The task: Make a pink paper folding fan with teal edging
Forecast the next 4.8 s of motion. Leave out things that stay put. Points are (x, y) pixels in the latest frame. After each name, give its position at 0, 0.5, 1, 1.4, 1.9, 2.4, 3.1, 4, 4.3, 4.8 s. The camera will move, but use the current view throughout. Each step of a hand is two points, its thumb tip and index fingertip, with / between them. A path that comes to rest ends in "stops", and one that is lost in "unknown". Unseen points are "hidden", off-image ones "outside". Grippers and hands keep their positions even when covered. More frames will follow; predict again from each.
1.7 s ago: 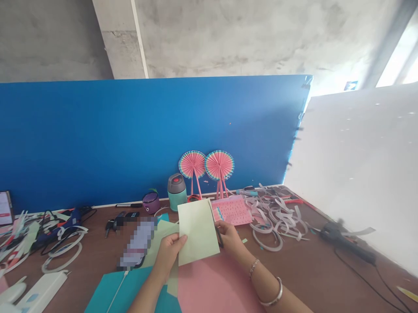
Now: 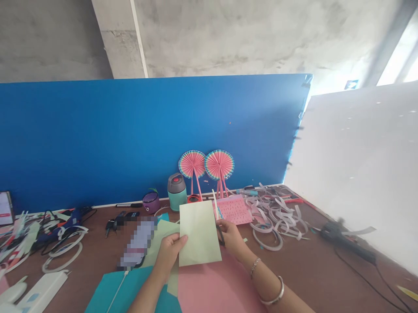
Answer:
light green paper sheet: (199, 233) (179, 224) (176, 217) (180, 220) (177, 218) (177, 218) (177, 217) (178, 218) (177, 218) (182, 220)
dark-handled scissors: (219, 231) (212, 238) stops
left hand: (190, 234)/(194, 236) (168, 225)/(170, 222) (170, 224)/(172, 222) (171, 225)/(173, 223) (171, 225)/(173, 223) (171, 224)/(173, 223) (170, 225)/(172, 223) (171, 225)/(173, 223) (171, 224)/(173, 223) (176, 225)/(179, 224)
right hand: (213, 234)/(211, 230) (204, 242)/(208, 243) (204, 245)/(207, 245) (204, 244)/(206, 245) (204, 245)/(207, 245) (204, 246)/(208, 245) (204, 245)/(207, 245) (205, 245)/(208, 246) (204, 245)/(207, 245) (204, 243)/(205, 240)

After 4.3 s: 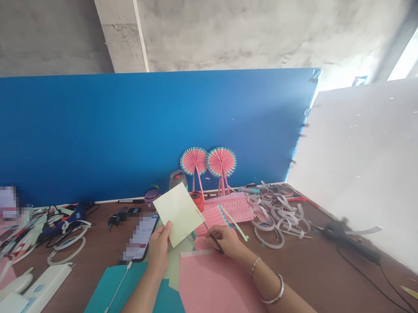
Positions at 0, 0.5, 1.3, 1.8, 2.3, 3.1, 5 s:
light green paper sheet: (179, 215) (184, 216) (185, 217) (185, 217) (188, 219) (191, 220) (193, 226)
left hand: (173, 220)/(175, 220) (177, 222)/(180, 220) (178, 222)/(182, 221) (178, 222)/(182, 220) (180, 224)/(184, 222) (182, 225)/(187, 222) (186, 226)/(191, 225)
right hand: (205, 242)/(208, 241) (206, 240)/(207, 237) (209, 238)/(208, 238) (209, 239)/(208, 238) (210, 239)/(207, 226) (212, 239)/(209, 236) (210, 235)/(208, 233)

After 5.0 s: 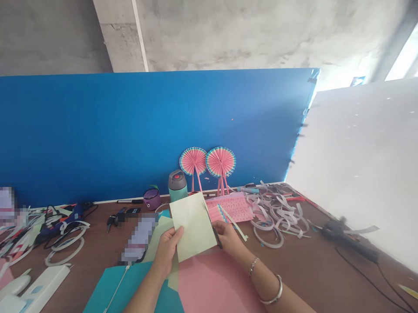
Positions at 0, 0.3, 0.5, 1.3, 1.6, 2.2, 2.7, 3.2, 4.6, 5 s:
light green paper sheet: (193, 226) (193, 226) (193, 227) (194, 226) (194, 227) (197, 230) (197, 230) (198, 232) (198, 232) (172, 215)
left hand: (185, 227)/(190, 226) (186, 227)/(191, 226) (186, 227)/(191, 226) (186, 227)/(192, 227) (186, 227)/(191, 226) (189, 229)/(194, 229) (190, 229)/(195, 230) (192, 231)/(196, 232) (191, 231)/(195, 230) (167, 219)/(169, 218)

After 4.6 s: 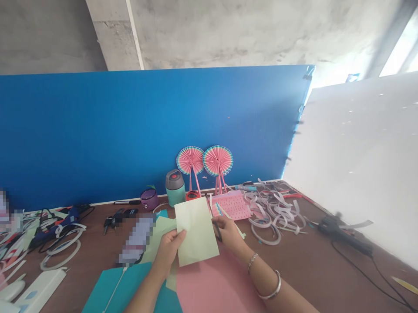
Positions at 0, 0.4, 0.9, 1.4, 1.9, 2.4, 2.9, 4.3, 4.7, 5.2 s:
light green paper sheet: (196, 231) (170, 215) (174, 216) (174, 217) (174, 217) (174, 217) (174, 217) (174, 216) (178, 218) (179, 218)
dark-handled scissors: (216, 229) (211, 236) stops
left hand: (188, 230)/(193, 230) (165, 220)/(167, 218) (169, 220)/(171, 218) (169, 221)/(171, 219) (169, 221)/(171, 219) (169, 221)/(171, 219) (169, 220)/(171, 219) (168, 220)/(170, 218) (173, 221)/(175, 219) (174, 222)/(176, 220)
right hand: (209, 229)/(207, 226) (202, 241)/(203, 239) (201, 243)/(202, 243) (201, 242)/(203, 241) (201, 242)/(203, 242) (202, 241)/(203, 243) (202, 242)/(205, 243) (203, 243)/(203, 241) (201, 242)/(203, 239) (203, 240)/(204, 239)

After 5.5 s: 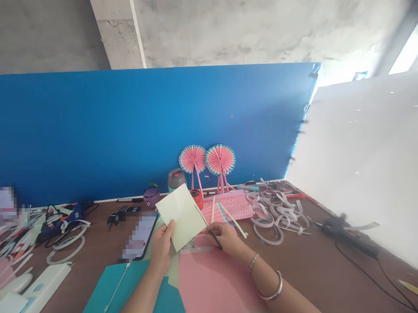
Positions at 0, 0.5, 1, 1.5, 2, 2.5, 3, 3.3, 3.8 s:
light green paper sheet: (182, 217) (183, 217) (185, 219) (186, 219) (190, 222) (191, 223) (191, 223) (193, 226) (194, 226)
left hand: (176, 220)/(179, 217) (178, 221)/(181, 218) (179, 222)/(183, 219) (180, 222)/(183, 219) (182, 223)/(187, 222) (183, 223)/(188, 221) (184, 225)/(189, 223) (187, 226)/(193, 226) (187, 226)/(194, 227)

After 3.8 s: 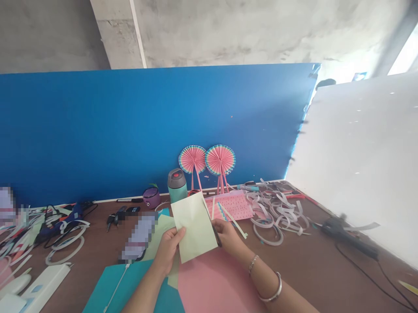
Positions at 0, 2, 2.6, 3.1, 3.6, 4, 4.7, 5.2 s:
light green paper sheet: (194, 227) (198, 232) (191, 224) (173, 215) stops
left hand: (187, 227)/(194, 227) (193, 232)/(198, 233) (185, 226)/(189, 224) (171, 218)/(173, 217) stops
right hand: (209, 235)/(207, 232) (211, 233)/(209, 228) (209, 231)/(208, 229) (203, 242)/(204, 240) stops

